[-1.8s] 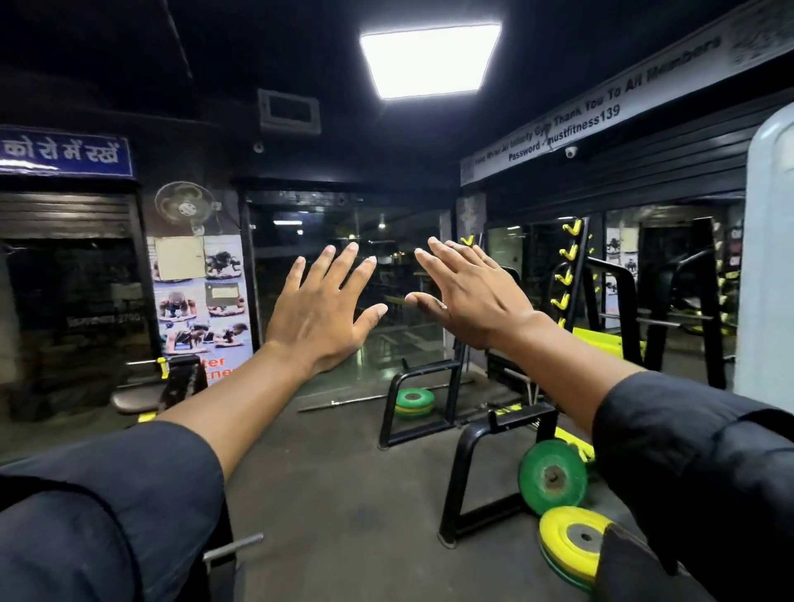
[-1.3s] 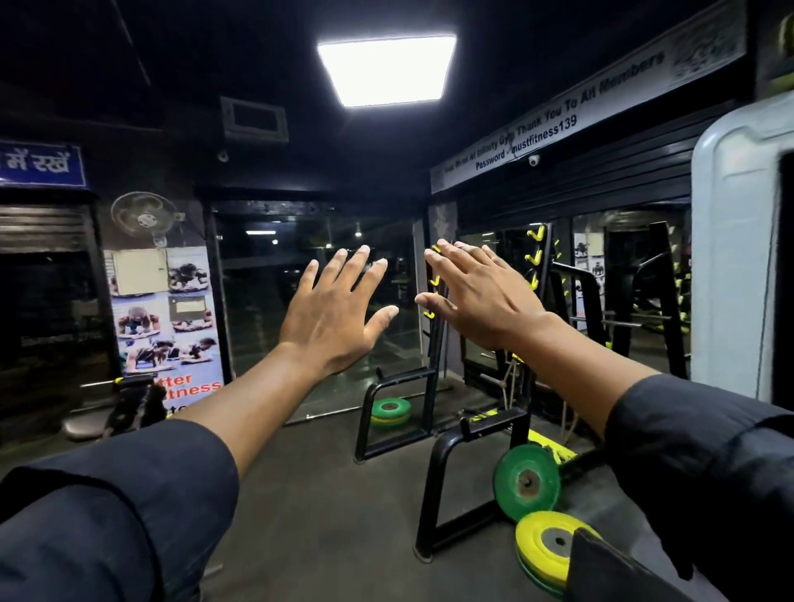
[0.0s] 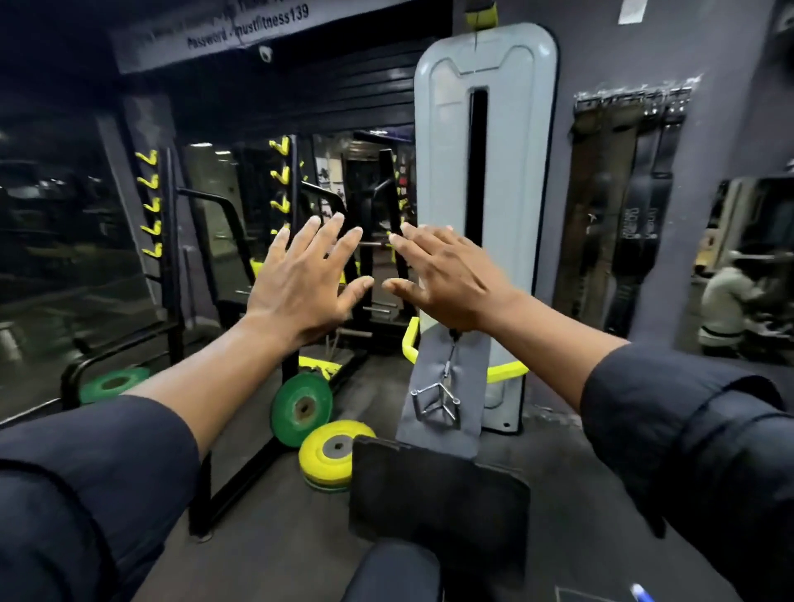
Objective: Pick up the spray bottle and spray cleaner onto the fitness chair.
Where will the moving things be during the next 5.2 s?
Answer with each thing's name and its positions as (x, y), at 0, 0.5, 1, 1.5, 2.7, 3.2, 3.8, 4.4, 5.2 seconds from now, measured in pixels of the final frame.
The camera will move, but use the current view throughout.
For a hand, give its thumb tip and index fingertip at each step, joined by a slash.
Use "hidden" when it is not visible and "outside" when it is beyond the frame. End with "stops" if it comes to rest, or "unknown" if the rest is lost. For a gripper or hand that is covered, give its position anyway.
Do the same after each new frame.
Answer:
spray bottle with blue trigger head and orange liquid: (641, 595) (641, 595) (641, 595) (641, 595) outside outside outside outside outside
left hand: (367, 280)/(352, 230) (448, 343)/(437, 300) (544, 431)/(530, 387) (601, 525)/(584, 483) outside/(606, 588) outside outside outside outside
right hand: (385, 283)/(397, 237) (463, 340)/(483, 300) (575, 427)/(587, 389) (630, 528)/(645, 490) outside outside/(570, 589) outside outside outside

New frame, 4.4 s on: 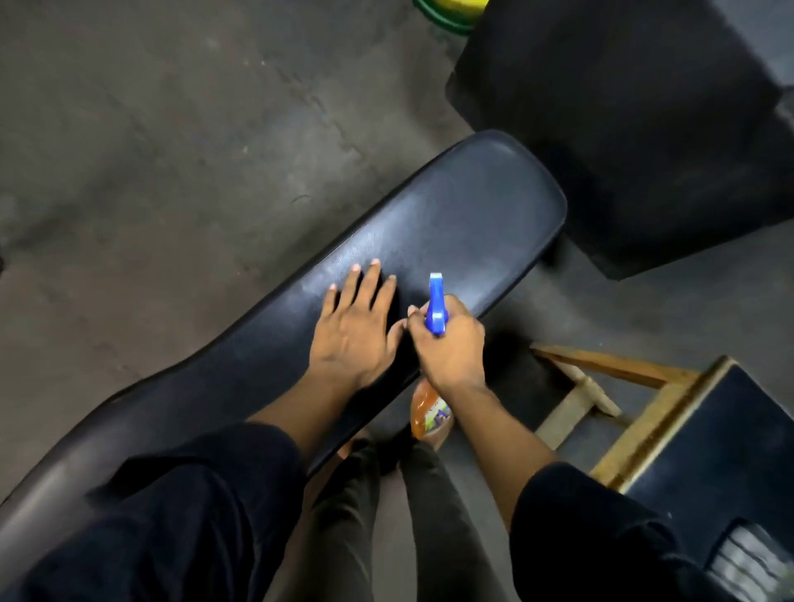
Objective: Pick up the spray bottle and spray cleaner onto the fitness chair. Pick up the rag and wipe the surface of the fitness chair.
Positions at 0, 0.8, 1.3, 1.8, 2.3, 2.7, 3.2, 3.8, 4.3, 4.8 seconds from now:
spray bottle with blue trigger head and orange liquid: (433, 366) (440, 373) (393, 393) (367, 422) (334, 407) (288, 398) (248, 388) (248, 367) (229, 379) (229, 379)
left hand: (401, 317)/(386, 277) (395, 323)/(382, 272) (388, 326)/(345, 278) (333, 368)/(263, 332) (292, 391)/(242, 346) (282, 405)/(216, 368) (273, 430)/(202, 389) (276, 443)/(199, 396) (387, 492)/(346, 419) (633, 484)/(655, 403)
right hand: (414, 308)/(426, 323) (433, 304)/(448, 327) (363, 366)/(382, 363) (329, 402)/(352, 407) (289, 397)/(303, 392) (235, 400)/(234, 380) (199, 420)/(199, 371) (215, 440)/(240, 350) (394, 440)/(419, 382) (670, 499)/(689, 468)

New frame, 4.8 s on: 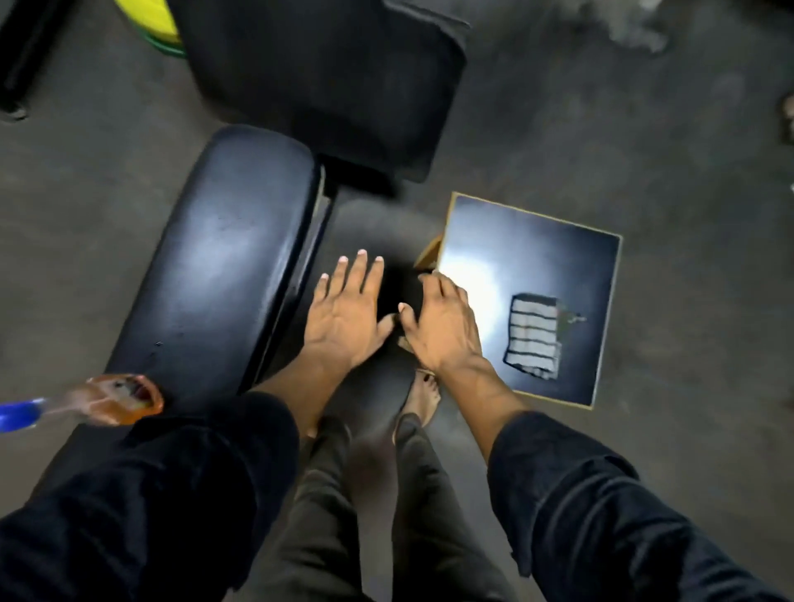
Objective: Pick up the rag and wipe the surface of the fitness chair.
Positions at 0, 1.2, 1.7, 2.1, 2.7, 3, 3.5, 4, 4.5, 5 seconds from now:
gray striped rag: (536, 335) (400, 270) (246, 224) (251, 225) (271, 208) (229, 195) (223, 193) (217, 233) (214, 242) (209, 263)
left hand: (391, 313)/(373, 253) (362, 307)/(332, 264) (246, 268)/(211, 246) (228, 237)/(194, 215) (225, 239)/(193, 215) (223, 241)/(194, 216) (215, 254)/(189, 236) (198, 308)/(161, 297) (205, 333)/(167, 321) (203, 345)/(168, 320)
right hand: (406, 307)/(423, 282) (412, 293)/(410, 283) (247, 232)/(245, 218) (242, 232)/(227, 210) (260, 214)/(244, 183) (219, 204)/(202, 173) (216, 214)/(198, 182) (209, 257)/(188, 226) (211, 271)/(191, 240) (205, 293)/(183, 263)

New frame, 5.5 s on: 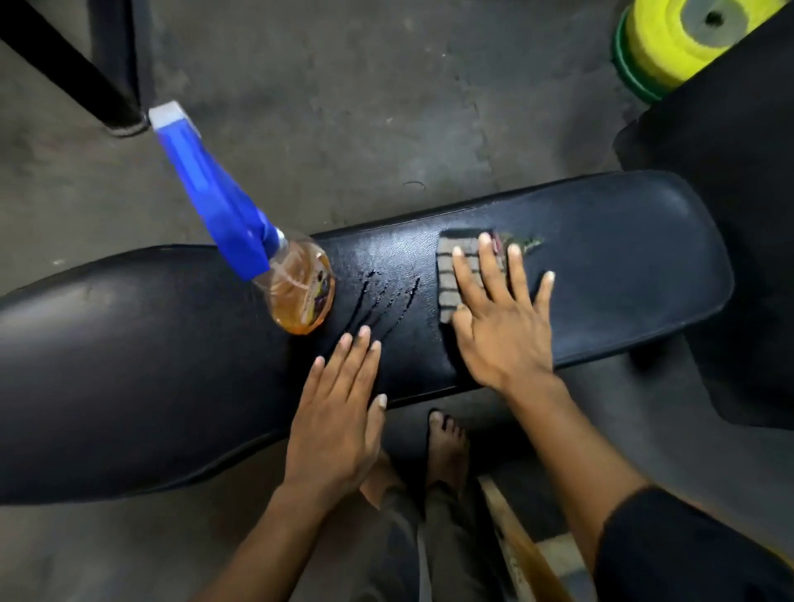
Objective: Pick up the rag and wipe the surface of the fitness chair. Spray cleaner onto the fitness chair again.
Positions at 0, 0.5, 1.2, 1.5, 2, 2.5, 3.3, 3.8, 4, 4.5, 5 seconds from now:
spray bottle with blue trigger head and orange liquid: (273, 257) (273, 257) (273, 257) (273, 257) (273, 257) (273, 257) (273, 257) (297, 257) (258, 306) (109, 486) (66, 504)
gray striped rag: (475, 276) (439, 286) (378, 299) (424, 302) (423, 320) (397, 330) (375, 329) (382, 339) stops
left hand: (378, 396)/(371, 341) (294, 374)/(268, 328) (292, 342)/(258, 298) (292, 341)/(257, 296) (293, 342)/(259, 298) (294, 341)/(261, 302) (281, 363)/(255, 309) (220, 362)/(190, 294) (206, 378)/(181, 310) (85, 370)/(66, 326) (33, 384)/outside
right hand: (462, 310)/(462, 254) (428, 322)/(424, 265) (358, 341)/(362, 283) (406, 339)/(411, 283) (409, 358)/(414, 299) (382, 367)/(386, 306) (319, 357)/(361, 291) (213, 236)/(277, 216) (153, 259)/(194, 204) (37, 455)/(43, 429) (26, 454)/(40, 457)

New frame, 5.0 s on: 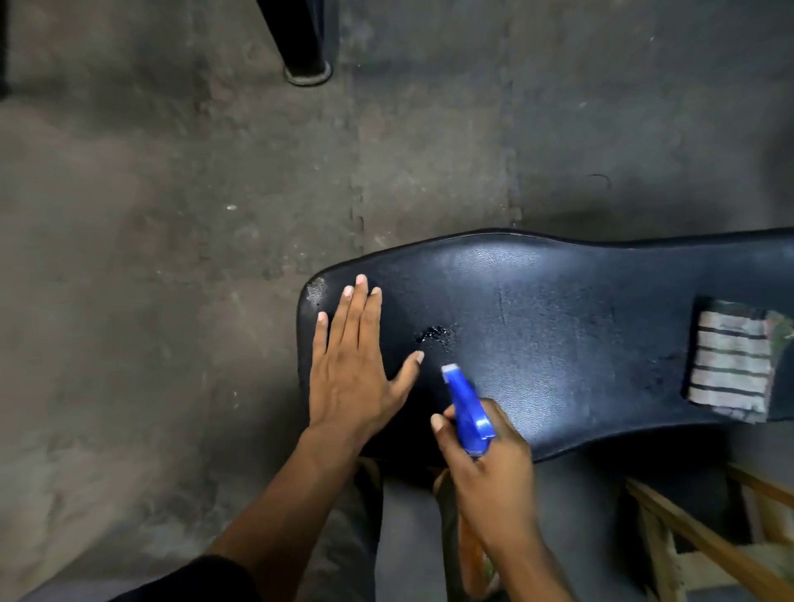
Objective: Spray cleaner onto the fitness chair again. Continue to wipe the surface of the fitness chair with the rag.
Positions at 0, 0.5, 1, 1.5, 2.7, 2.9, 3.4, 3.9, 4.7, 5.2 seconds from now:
spray bottle with blue trigger head and orange liquid: (474, 472) (501, 460) (517, 464) (489, 506) (531, 494) (552, 472) (651, 394) (772, 309) (791, 302) outside
gray striped rag: (737, 360) (737, 360) (737, 360) (737, 360) (737, 360) (737, 360) (737, 360) (740, 373) (744, 394) (692, 398)
left hand: (413, 351)/(367, 287) (491, 360)/(465, 288) (514, 362)/(481, 293) (440, 400)/(365, 339) (481, 421)/(420, 355) (578, 405)/(522, 333) (761, 391)/(720, 307) outside/(782, 308) (757, 363)/(761, 350) (704, 370)/(698, 359)
right hand: (438, 420)/(454, 425) (500, 393)/(505, 388) (535, 408)/(544, 396) (473, 480)/(491, 488) (531, 472)/(539, 458) (586, 459)/(605, 448) outside outside outside (788, 441)/(790, 432)

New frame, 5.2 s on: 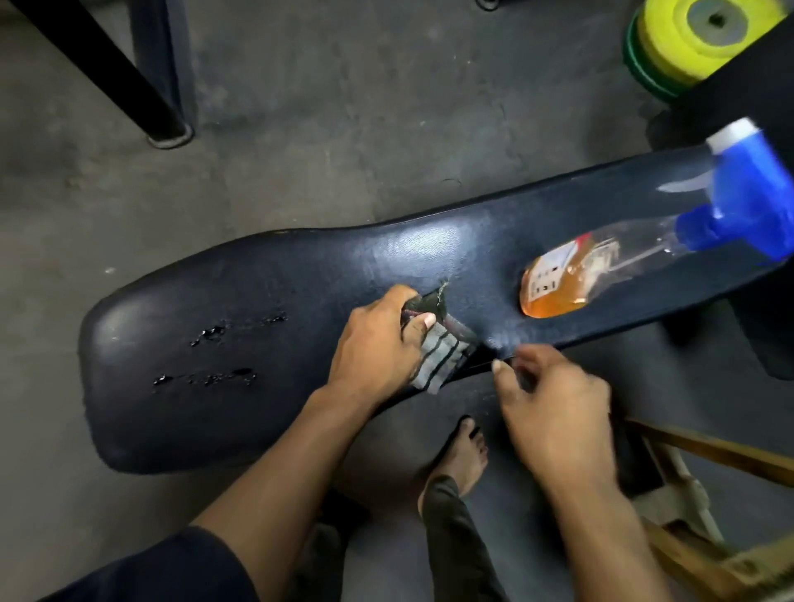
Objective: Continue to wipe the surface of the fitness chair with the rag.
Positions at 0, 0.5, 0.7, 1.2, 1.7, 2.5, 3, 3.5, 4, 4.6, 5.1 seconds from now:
gray striped rag: (438, 344) (306, 274) (262, 323) (243, 292) (279, 287) (188, 379) (159, 349) (113, 315) (139, 281) (176, 269) (240, 281)
left hand: (424, 314)/(420, 306) (225, 303)/(198, 268) (183, 344)/(158, 301) (156, 340)/(153, 299) (155, 337)/(154, 298) (81, 358)/(99, 325) (117, 415)/(95, 366) (132, 439)/(96, 388) (135, 438)/(100, 387) (114, 354)/(102, 314) (167, 293)/(170, 252)
right hand: (497, 360)/(513, 354) (278, 308)/(274, 259) (235, 362)/(230, 310) (209, 325)/(216, 278) (245, 314)/(257, 272) (160, 423)/(152, 375) (130, 389)/(133, 342) (91, 347)/(94, 303) (124, 308)/(127, 267) (164, 294)/(168, 253) (213, 315)/(216, 269)

